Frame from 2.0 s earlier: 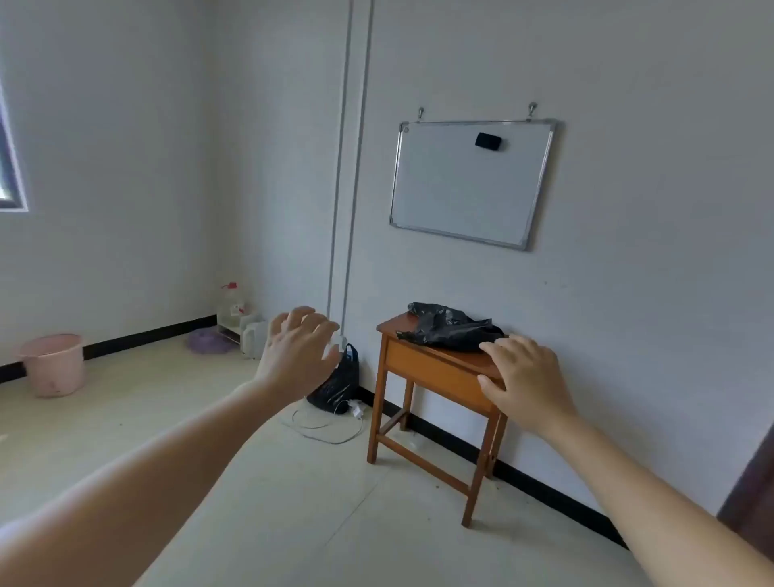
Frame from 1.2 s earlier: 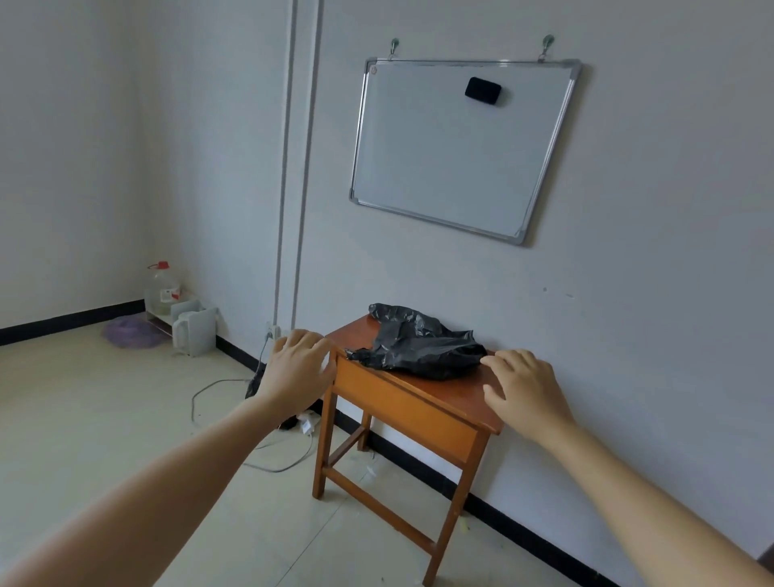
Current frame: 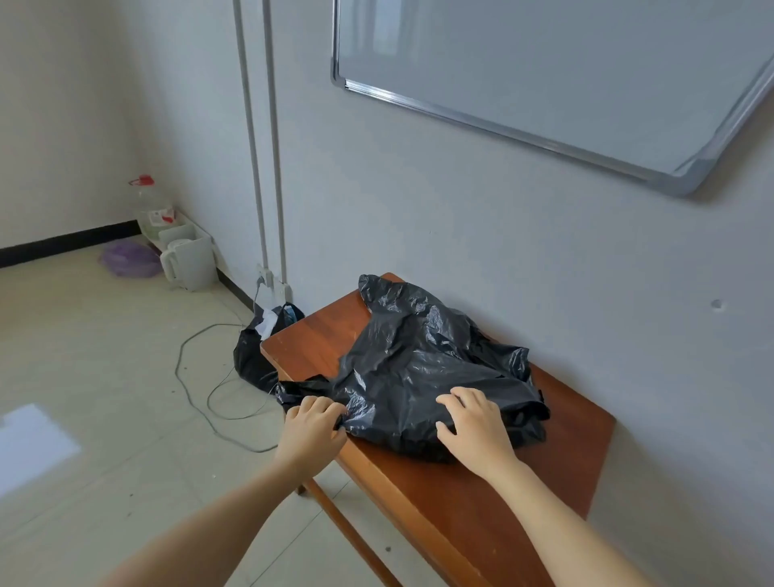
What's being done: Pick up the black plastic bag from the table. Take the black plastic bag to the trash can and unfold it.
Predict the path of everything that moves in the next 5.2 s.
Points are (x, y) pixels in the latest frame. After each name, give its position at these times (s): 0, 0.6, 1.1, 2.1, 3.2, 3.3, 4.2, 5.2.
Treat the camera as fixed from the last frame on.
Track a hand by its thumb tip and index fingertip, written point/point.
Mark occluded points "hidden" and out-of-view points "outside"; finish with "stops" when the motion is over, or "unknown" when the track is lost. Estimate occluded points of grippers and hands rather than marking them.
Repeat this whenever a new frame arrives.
black plastic bag: (423, 373) (427, 371) (433, 358) outside outside outside outside outside
left hand: (343, 417)/(348, 398) (339, 468)/(361, 416) (346, 431)/(353, 422) outside outside outside outside outside
right hand: (436, 416)/(434, 390) (413, 444)/(402, 392) (475, 434)/(468, 417) (75, 534)/(46, 551) outside outside outside outside

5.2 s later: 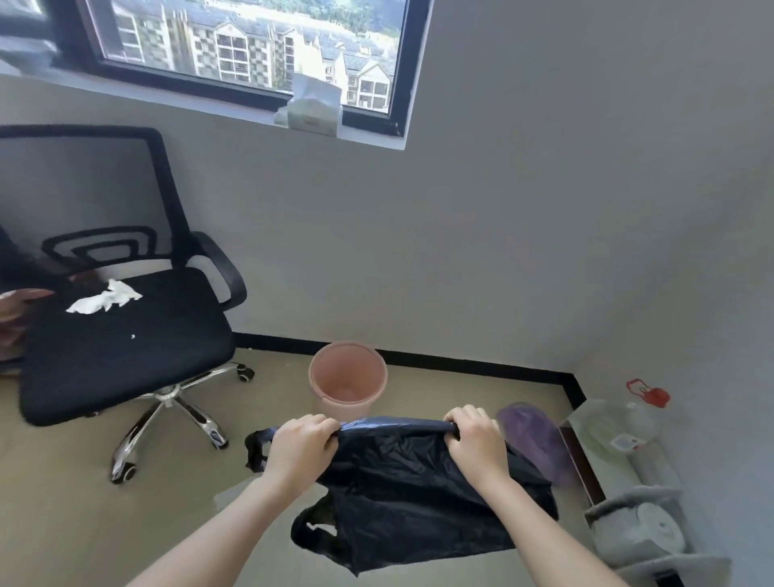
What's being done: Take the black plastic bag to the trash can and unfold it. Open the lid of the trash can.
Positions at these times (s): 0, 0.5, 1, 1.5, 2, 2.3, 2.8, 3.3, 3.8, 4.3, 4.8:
black plastic bag: (405, 490) (413, 374) (421, 370) (396, 420) (390, 432) (393, 438) stops
pink ring lid of the trash can: (347, 372) (347, 372) (347, 372) (347, 372) (347, 372) (347, 372) (347, 372) (350, 386) stops
left hand: (325, 466)/(331, 454) (359, 416)/(361, 401) (381, 418)/(383, 405) (368, 464)/(368, 454) (377, 461)/(370, 454) (363, 411)/(362, 414) (357, 408)/(357, 402) (353, 416)/(351, 412) (348, 413)/(348, 414) (345, 411)/(347, 413) (346, 406)/(351, 405)
right hand: (452, 424)/(447, 420) (453, 374)/(446, 372) (449, 381)/(441, 378) (423, 429)/(419, 425) (404, 457)/(401, 435) (384, 417)/(386, 404) (382, 402)/(383, 388) (367, 412)/(365, 409) (366, 415)/(371, 397) (371, 408)/(382, 389) (375, 402)/(381, 384)

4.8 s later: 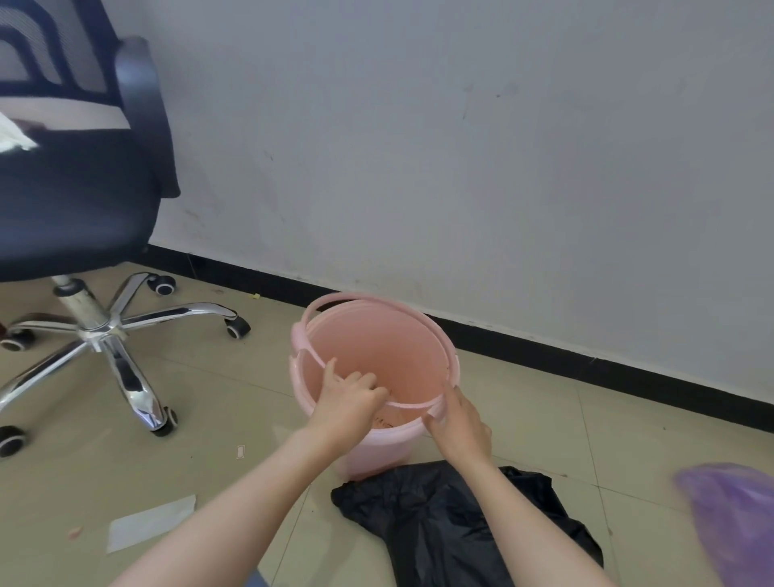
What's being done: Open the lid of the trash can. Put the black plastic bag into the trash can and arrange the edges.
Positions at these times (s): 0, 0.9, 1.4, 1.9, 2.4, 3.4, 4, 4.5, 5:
black plastic bag: (450, 523) (450, 523) (450, 523) (450, 523) (450, 523) (450, 523) (450, 523) (495, 532) (552, 548)
pink ring lid of the trash can: (376, 351) (465, 292) (503, 295) (522, 304) (497, 280) stops
left hand: (354, 403)/(369, 404) (347, 432)/(331, 382) (351, 427)/(321, 379) (360, 424)/(329, 381) (379, 426)/(344, 390) (393, 532)/(400, 502) (396, 573)/(408, 525) (399, 561)/(420, 509) (502, 524)/(510, 469)
right hand: (426, 407)/(445, 371) (483, 360)/(470, 368) (508, 361)/(493, 364) (510, 366)/(512, 361) (458, 398)/(475, 387) (450, 536)/(460, 525) outside/(447, 577) outside/(451, 569) (601, 513)/(593, 506)

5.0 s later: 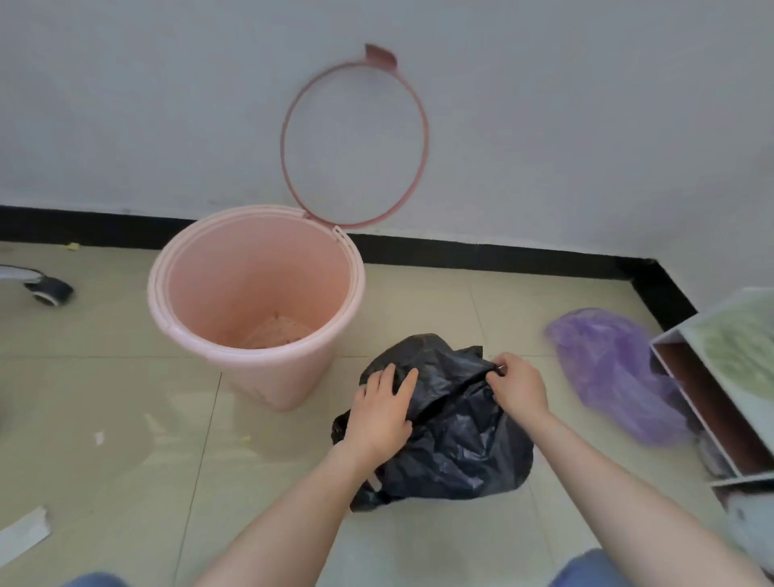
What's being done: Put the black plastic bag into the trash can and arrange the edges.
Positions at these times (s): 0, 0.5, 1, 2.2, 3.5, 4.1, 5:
black plastic bag: (441, 426) (584, 311) (412, 238) (208, 304) (274, 333) (256, 317) (253, 323)
left hand: (408, 414)/(410, 360) (511, 247)/(476, 173) (282, 123)/(289, 132) (186, 207)/(201, 206) (285, 314)/(261, 306) (243, 317)/(246, 298) (200, 254)/(177, 255)
right hand: (492, 375)/(486, 371) (629, 201)/(604, 181) (416, 41)/(385, 12) (304, 271)/(289, 214) (286, 297)/(286, 287) (305, 323)/(313, 323) (311, 316)/(302, 294)

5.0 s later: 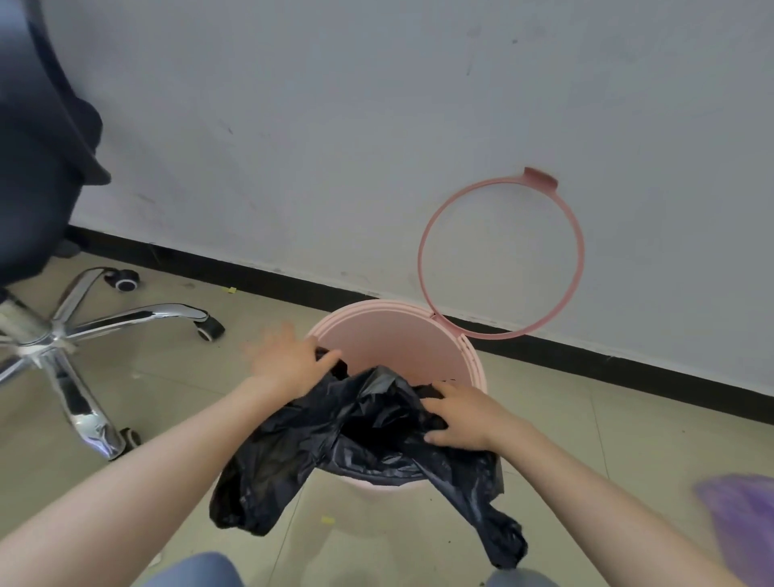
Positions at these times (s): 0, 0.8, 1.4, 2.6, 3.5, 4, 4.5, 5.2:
black plastic bag: (369, 436) (381, 422) (380, 414) (387, 409) (386, 438) (391, 431) (379, 425) (383, 423)
left hand: (335, 354)/(314, 344) (362, 333)/(356, 308) (307, 462)/(334, 385) (279, 377)/(302, 374) (361, 511)/(383, 460) (399, 489)/(394, 459) (315, 550)/(358, 509) (276, 400)/(278, 406)
right hand: (424, 437)/(417, 404) (435, 370)/(433, 341) (465, 471)/(434, 435) (388, 463)/(385, 419) (388, 543)/(387, 517) (464, 477)/(454, 421) (488, 415)/(472, 374) (413, 455)/(412, 392)

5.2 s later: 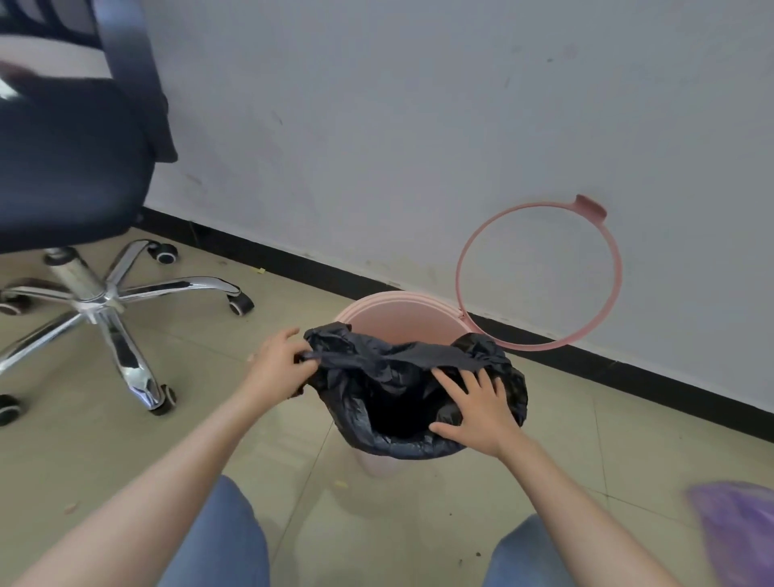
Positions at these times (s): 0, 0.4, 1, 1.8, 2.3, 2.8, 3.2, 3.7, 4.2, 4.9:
black plastic bag: (405, 391) (389, 390) (401, 379) (401, 392) (394, 428) (388, 432) (394, 437) (410, 404) (414, 400) (385, 383)
pink trash can: (399, 333) (399, 333) (399, 333) (404, 319) (391, 431) (385, 437) (391, 439) (411, 410) (412, 412) (379, 387)
left hand: (315, 360)/(316, 366) (294, 339)/(300, 352) (294, 314)/(299, 329) (349, 316)/(347, 318) (334, 329)/(331, 335) (318, 344)/(310, 337) (348, 394)/(322, 353) (338, 368)/(334, 346) (335, 377)/(321, 344) (312, 380)/(292, 361)
right hand: (429, 422)/(431, 368) (442, 415)/(443, 362) (377, 465)/(375, 428) (489, 357)/(490, 337) (472, 344)/(463, 343) (470, 361)/(485, 348) (436, 375)/(443, 344) (428, 368)/(434, 346) (367, 488)/(382, 446) (412, 510)/(404, 502)

